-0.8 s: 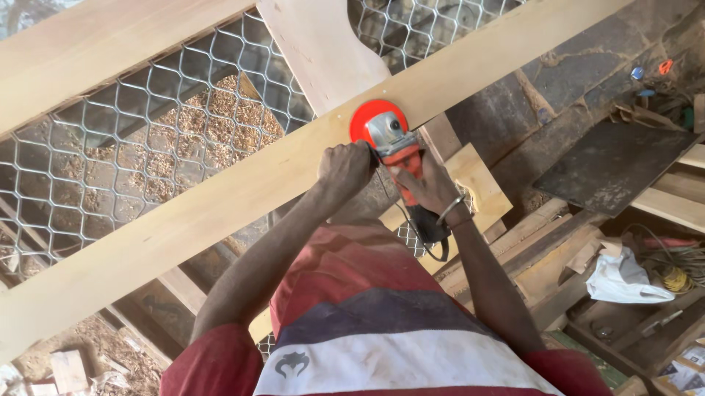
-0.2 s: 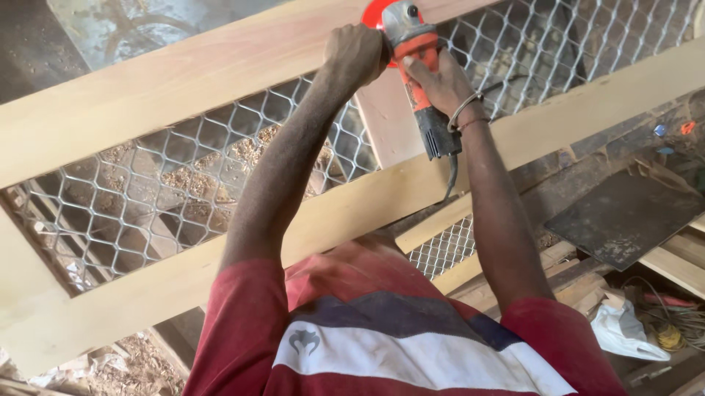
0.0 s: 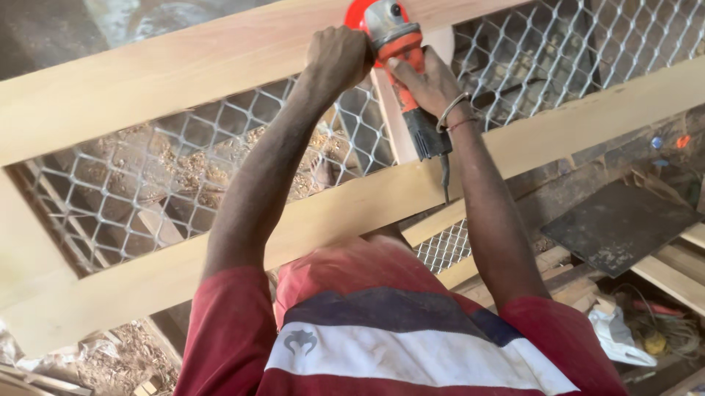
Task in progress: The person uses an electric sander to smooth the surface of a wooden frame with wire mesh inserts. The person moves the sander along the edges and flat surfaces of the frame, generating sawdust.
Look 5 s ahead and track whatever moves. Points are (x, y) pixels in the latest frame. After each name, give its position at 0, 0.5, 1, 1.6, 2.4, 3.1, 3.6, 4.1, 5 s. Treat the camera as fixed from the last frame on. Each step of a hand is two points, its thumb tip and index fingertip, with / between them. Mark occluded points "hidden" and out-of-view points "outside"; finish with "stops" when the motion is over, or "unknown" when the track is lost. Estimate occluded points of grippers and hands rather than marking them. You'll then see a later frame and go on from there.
orange electric sander with red disc: (403, 64) (283, 72) (185, 87) (206, 125) (231, 132) (142, 116) (136, 113) (177, 115) (346, 98)
left hand: (358, 54)/(351, 63) (245, 65)/(239, 82) (153, 106)/(148, 110) (179, 138)/(173, 145) (208, 145)/(201, 155) (107, 137)/(101, 143) (105, 128)/(102, 134) (138, 129)/(128, 129) (313, 88)/(304, 97)
right hand: (392, 63)/(404, 65) (265, 73)/(287, 69) (169, 103)/(200, 87) (179, 141)/(199, 118) (215, 147)/(232, 118) (123, 130)/(153, 109) (103, 121)/(138, 108) (152, 124)/(196, 108) (333, 96)/(348, 93)

